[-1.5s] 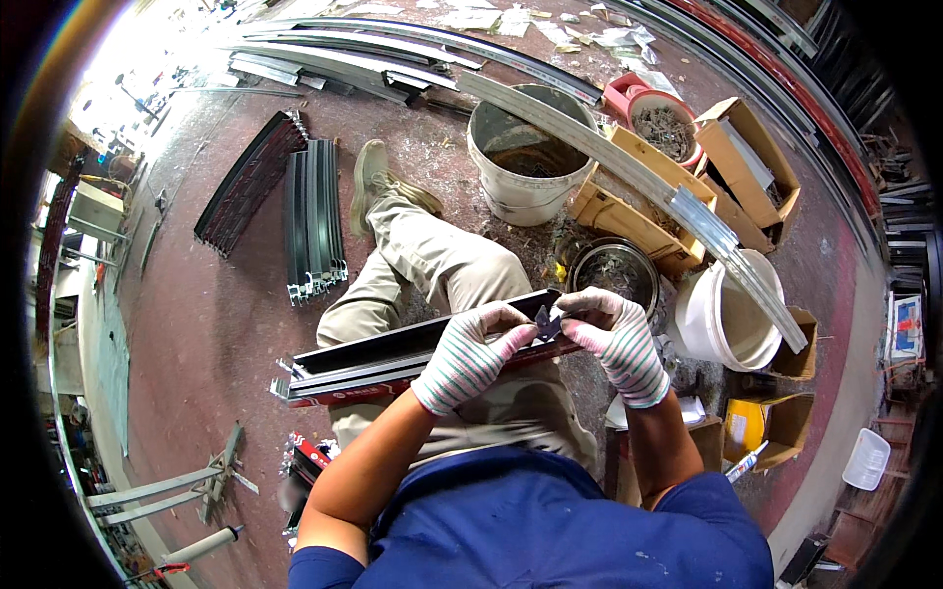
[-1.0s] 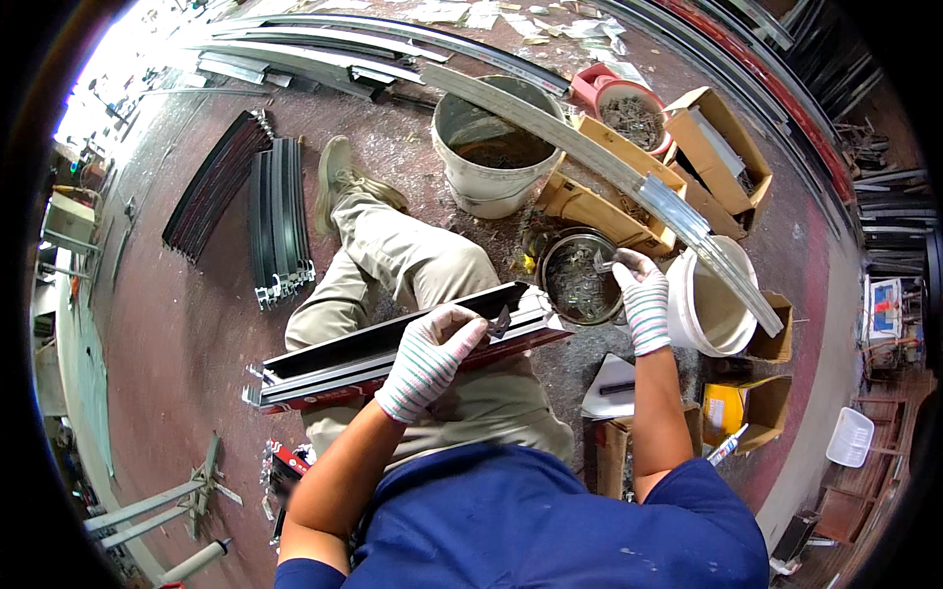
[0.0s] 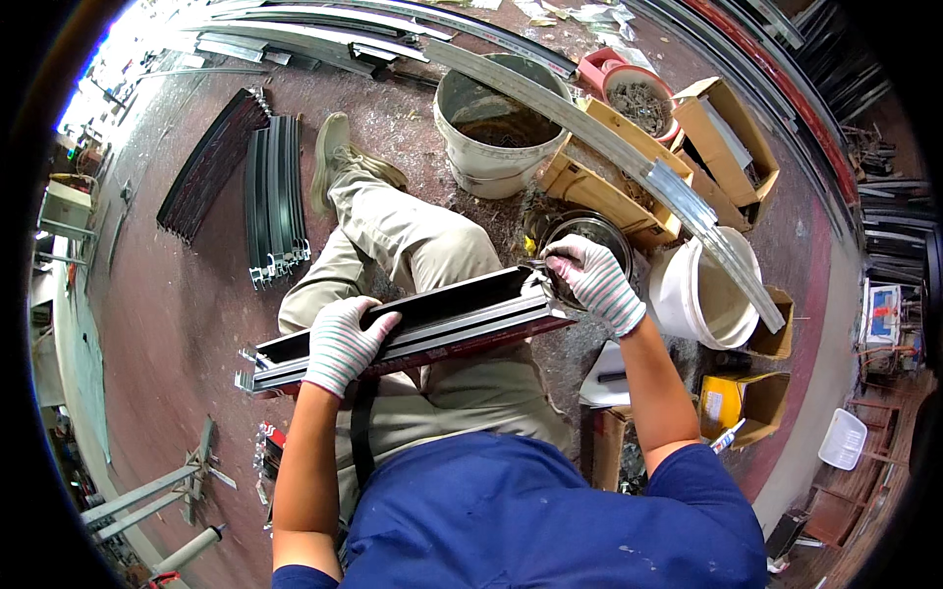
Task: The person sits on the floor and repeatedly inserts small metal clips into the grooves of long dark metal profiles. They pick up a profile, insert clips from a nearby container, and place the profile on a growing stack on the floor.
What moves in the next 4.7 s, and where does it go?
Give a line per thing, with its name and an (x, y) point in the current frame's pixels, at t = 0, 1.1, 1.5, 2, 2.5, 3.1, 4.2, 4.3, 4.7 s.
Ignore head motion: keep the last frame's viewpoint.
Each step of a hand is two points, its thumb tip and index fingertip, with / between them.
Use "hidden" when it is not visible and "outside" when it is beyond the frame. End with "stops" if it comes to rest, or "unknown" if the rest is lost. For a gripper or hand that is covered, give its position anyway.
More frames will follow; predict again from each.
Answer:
small flat metal clip: (539, 265) (526, 265) (520, 265) hidden hidden hidden hidden hidden hidden
silver corner connector: hidden hidden hidden hidden (702, 222) (711, 228) (564, 279) stops
right hand: (549, 263)/(546, 254) (537, 265)/(533, 258) (527, 265)/(527, 263) (571, 243)/(571, 229) (693, 237)/(718, 214) (700, 241)/(724, 219) (592, 265)/(581, 280) (592, 265)/(580, 278) (580, 273)/(574, 277)

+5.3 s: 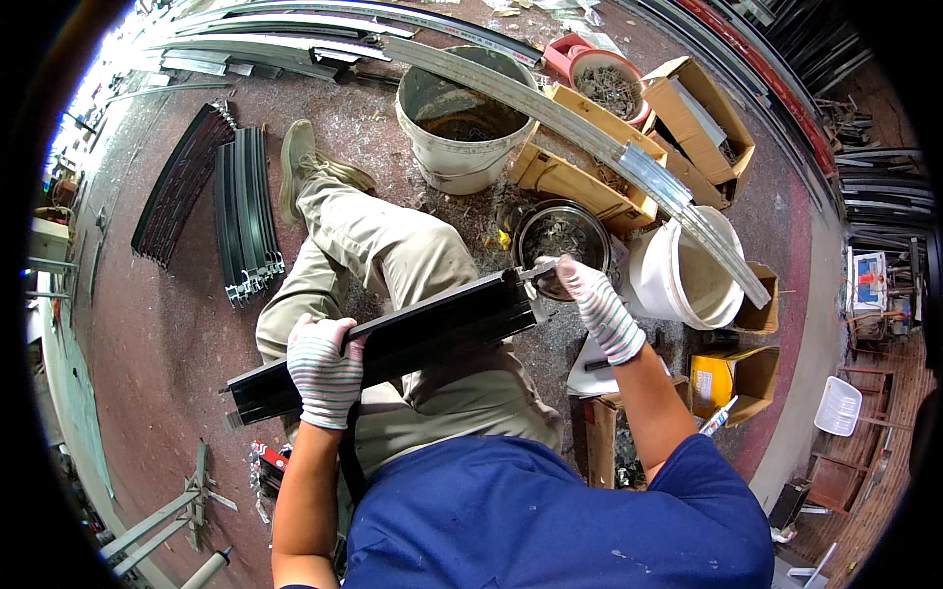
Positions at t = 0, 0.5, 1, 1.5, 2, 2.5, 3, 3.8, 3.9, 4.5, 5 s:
silver corner connector: (536, 269) (521, 268) (515, 267) (516, 267) (524, 268) (525, 271) (523, 272) (516, 267) stops
silver corner connector: hidden hidden hidden (663, 173) (556, 291) (546, 303) (538, 305) (530, 299) stops
right hand: (557, 261)/(539, 267) (581, 251)/(543, 246) (617, 172)/(636, 140) (658, 184)/(677, 149) (576, 285)/(567, 258) (558, 295)/(558, 267) (545, 301)/(543, 268) (561, 281)/(569, 273) (546, 284)/(557, 273) (552, 286)/(556, 278) (574, 255)/(576, 257)

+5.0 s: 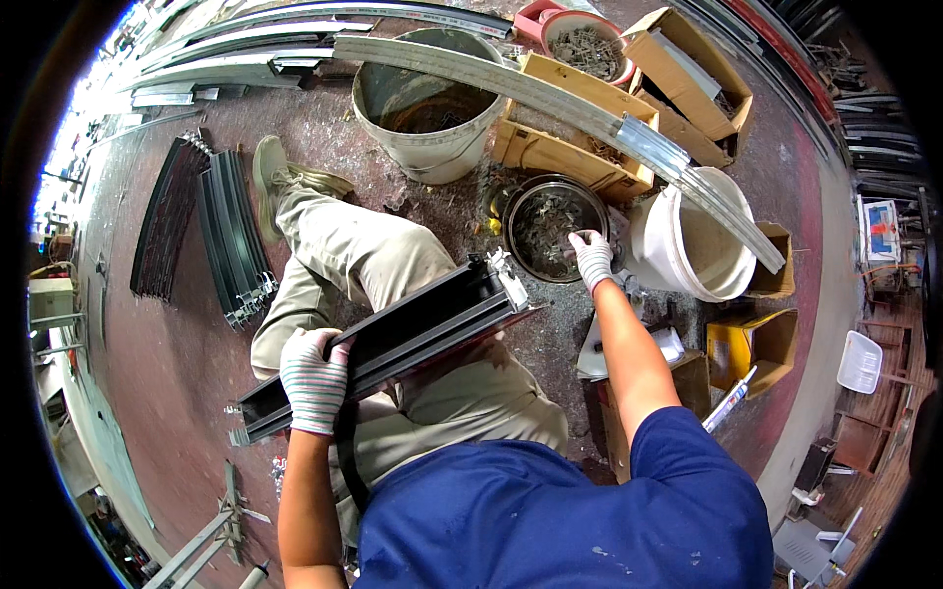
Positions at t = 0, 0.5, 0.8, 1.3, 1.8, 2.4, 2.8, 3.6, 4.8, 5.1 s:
long black metal profile with red film: (382, 350) (379, 351) (379, 352) (382, 353) (383, 354) (365, 353) (249, 394) (331, 544) (310, 532) (310, 532)
small flat metal clip: (575, 236) (559, 248) (562, 270) (535, 302) (529, 306) hidden hidden hidden hidden hidden
left hand: (345, 338)/(339, 338) (347, 337)/(339, 338) (343, 338)/(336, 336) (345, 337)/(338, 337) (346, 337)/(338, 337) (361, 330)/(355, 327) (244, 371)/(246, 370) (328, 548)/(337, 551) (280, 424)/(270, 426) (269, 331)/(257, 329)
right hand: (571, 231)/(573, 232) (556, 249)/(560, 235) (576, 252)/(563, 257) (550, 298)/(536, 292) (537, 305)/(533, 297) (534, 312)/(535, 288) (544, 269)/(556, 230) (462, 235)/(466, 194) (438, 275)/(429, 236) (442, 282)/(433, 237)

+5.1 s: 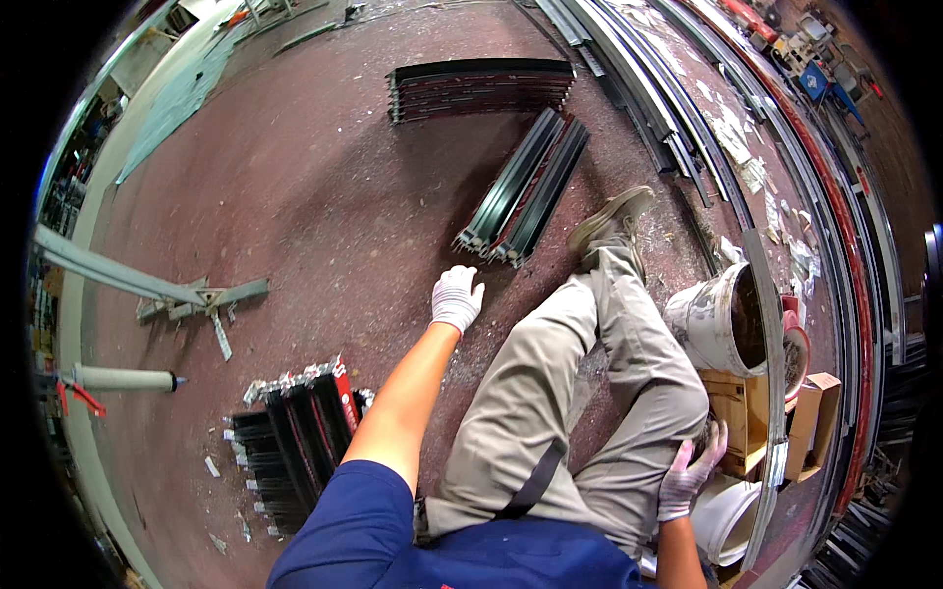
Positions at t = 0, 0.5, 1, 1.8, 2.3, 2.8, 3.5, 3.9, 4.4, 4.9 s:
long black metal profile with red film: (510, 180) (514, 172) (472, 133) (600, 408) (604, 414) (609, 422) (619, 425) (648, 439) stops
small flat metal clip: hidden hidden hidden hidden hidden (677, 459) (690, 468) (713, 466) (701, 490) (691, 493)
left hand: (481, 285)/(472, 269) (513, 211)/(491, 200) (480, 211)/(457, 200) (567, 435)/(571, 436) (580, 440)/(589, 439) (589, 445)/(592, 441) (601, 450)/(602, 441) (641, 458)/(651, 447) (691, 493)/(707, 477) (684, 492)/(693, 473)
right hand: (690, 444)/(716, 423) (686, 451)/(711, 427) (680, 440)/(706, 424) (643, 449)/(648, 440) (658, 444)/(660, 448) (684, 452)/(690, 451) (702, 463)/(702, 461) (721, 468)/(722, 464) (708, 490)/(705, 481) (696, 500)/(692, 490)

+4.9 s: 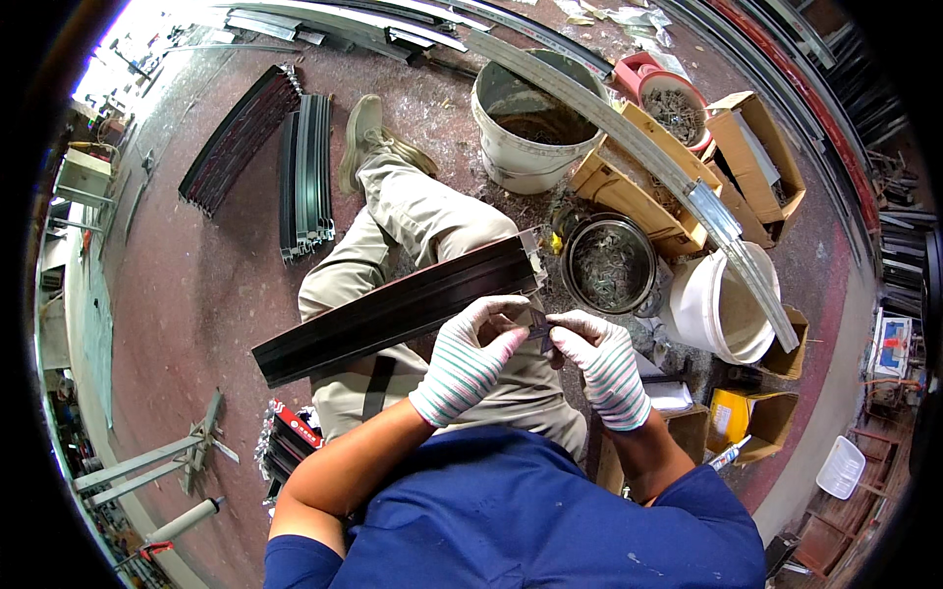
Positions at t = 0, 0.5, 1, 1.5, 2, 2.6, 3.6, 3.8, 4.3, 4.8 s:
small flat metal clip: (541, 327) (542, 335) (565, 326) (561, 290) (541, 287) (543, 286) hidden hidden hidden hidden
silver corner connector: hidden hidden hidden hidden hidden hidden hidden (732, 238) (732, 239) (640, 256)
left hand: (523, 333)/(524, 304) (531, 339)/(531, 307) (526, 354)/(538, 307) (444, 343)/(418, 259) (412, 349)/(393, 264) (413, 345)/(394, 266) (399, 357)/(395, 278) (407, 362)/(400, 282) (410, 361)/(401, 280) (418, 356)/(406, 281)
right hand: (555, 332)/(542, 323) (550, 353)/(540, 326) (566, 340)/(564, 320) (567, 294)/(566, 282) (556, 298)/(555, 286) (558, 296)/(555, 284) (674, 246)/(682, 234) (722, 248)/(747, 231) (720, 253)/(744, 232) (656, 269)/(651, 259)

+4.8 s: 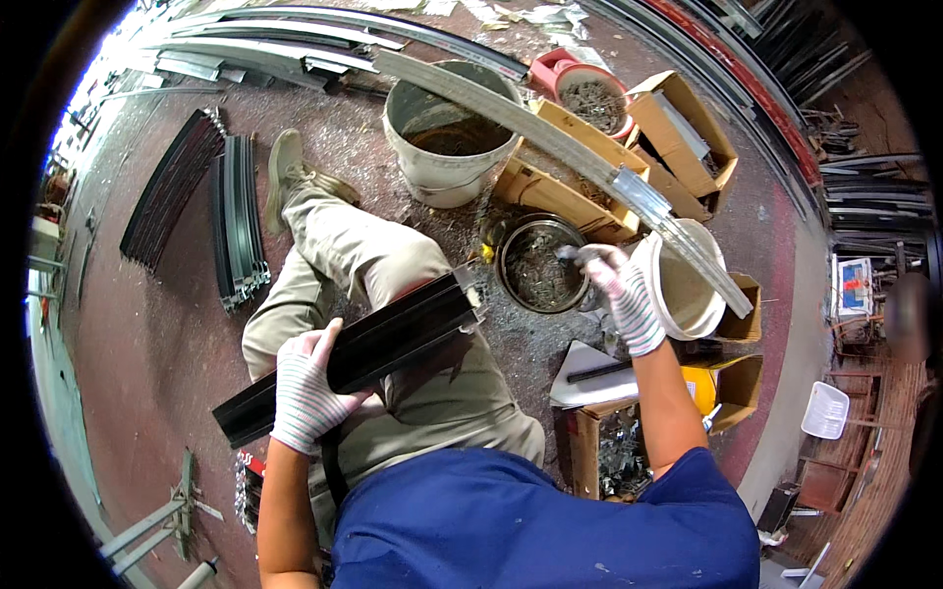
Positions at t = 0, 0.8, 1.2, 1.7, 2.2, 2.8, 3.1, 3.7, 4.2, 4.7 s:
silver corner connector: (569, 253) (495, 301) (491, 304) (491, 304) (487, 308) stops
silver corner connector: hidden hidden hidden hidden hidden hidden hidden (624, 181) (627, 199) (489, 267)
right hand: (588, 263)/(582, 253) (507, 305)/(506, 297) (503, 310)/(497, 302) (548, 312)/(517, 276) (545, 317)/(516, 277) (536, 326)/(513, 281) (529, 314)/(515, 277) (614, 188)/(632, 165) (615, 217)/(627, 200) (511, 268)/(501, 252)

